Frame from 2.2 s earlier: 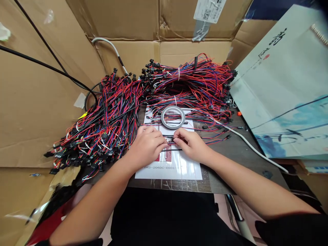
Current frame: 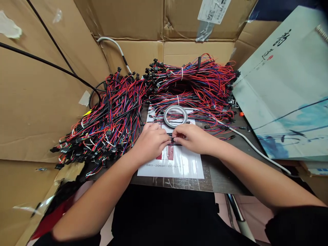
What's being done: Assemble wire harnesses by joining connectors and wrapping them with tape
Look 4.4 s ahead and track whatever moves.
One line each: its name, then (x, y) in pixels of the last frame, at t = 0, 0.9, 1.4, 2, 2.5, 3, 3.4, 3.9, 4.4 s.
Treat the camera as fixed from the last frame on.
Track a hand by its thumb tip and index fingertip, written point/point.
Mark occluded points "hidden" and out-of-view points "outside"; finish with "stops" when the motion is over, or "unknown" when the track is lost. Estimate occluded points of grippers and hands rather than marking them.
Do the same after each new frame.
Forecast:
left hand: (171, 141)/(167, 144) (170, 141)/(169, 142) (169, 140)/(167, 141) (169, 140)/(168, 141) (170, 140)/(167, 142) (169, 140)/(167, 141) (169, 139)/(167, 142) (168, 139)/(167, 139) (167, 138)/(168, 135)
right hand: (176, 139)/(176, 140) (175, 138)/(175, 138) (175, 139)/(174, 138) (173, 139)/(173, 139) (173, 139)/(172, 139) (172, 139)/(168, 134) (172, 139)/(172, 141) stops

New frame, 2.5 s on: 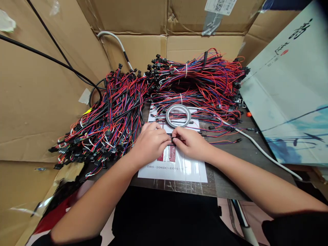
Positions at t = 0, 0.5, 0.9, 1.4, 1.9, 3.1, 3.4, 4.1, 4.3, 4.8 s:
left hand: (172, 141)/(169, 143) (171, 141)/(169, 142) (171, 140)/(169, 143) (170, 140)/(169, 140) (170, 139)/(170, 136) (171, 139)/(172, 141) (171, 139)/(171, 141) (170, 140)/(171, 138) (169, 140)/(169, 137) (168, 140)/(169, 140)
right hand: (175, 140)/(174, 140) (174, 140)/(170, 134) (175, 140)/(174, 141) (175, 140)/(174, 140) (175, 139)/(174, 141) (176, 144)/(175, 142) (177, 139)/(177, 141) (176, 138)/(176, 140) stops

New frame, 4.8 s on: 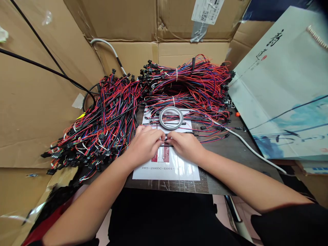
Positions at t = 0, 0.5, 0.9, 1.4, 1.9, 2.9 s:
left hand: (162, 141)/(162, 141) (162, 140)/(164, 139) (163, 139)/(163, 140) (168, 139)/(164, 140) (168, 138)/(166, 140) (169, 141)/(167, 143)
right hand: (169, 141)/(168, 141) (168, 141)/(170, 142) (169, 141)/(172, 142) (170, 140)/(170, 138) (171, 138)/(171, 138) (177, 142)/(182, 143)

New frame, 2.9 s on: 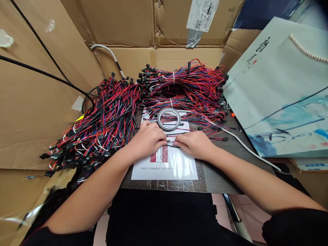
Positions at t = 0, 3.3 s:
roll of black tape: (169, 120) (183, 118)
red and black wire harness: (172, 145) (181, 142)
right hand: (175, 142)/(180, 143) (181, 131)/(182, 127)

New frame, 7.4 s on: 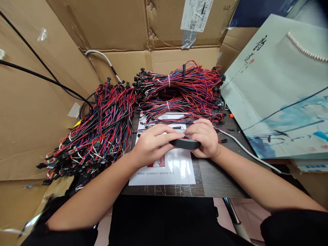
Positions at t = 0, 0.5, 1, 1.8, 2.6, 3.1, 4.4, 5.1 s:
roll of black tape: (185, 141) (184, 136) (179, 136) (182, 135) (183, 134) (186, 133) (168, 126) (165, 128)
left hand: (177, 145)/(185, 136) (180, 147)/(183, 135) (181, 150)/(183, 134) (175, 143)/(176, 135) (172, 135)/(173, 136) (172, 141)/(173, 141) (174, 138)/(168, 138) (172, 135)/(175, 135)
right hand: (189, 145)/(190, 141) (187, 143)/(189, 138) (187, 139)/(186, 136) (185, 137)/(186, 134) (184, 137)/(184, 132) (189, 135)/(184, 129) (179, 141)/(182, 145) (181, 138)/(184, 143)

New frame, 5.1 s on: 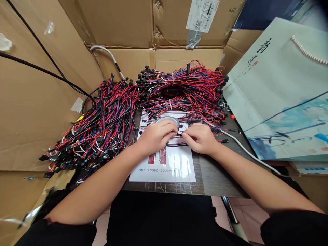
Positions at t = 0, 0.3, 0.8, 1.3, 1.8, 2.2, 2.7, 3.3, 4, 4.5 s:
right hand: (183, 136)/(185, 141) (186, 129)/(185, 130) (179, 135)/(184, 138) (179, 136)/(186, 138) (183, 137)/(186, 138) (186, 136)/(191, 142) (186, 131)/(189, 134) (180, 136)/(186, 140) (181, 136)/(187, 140) (181, 136)/(184, 139)

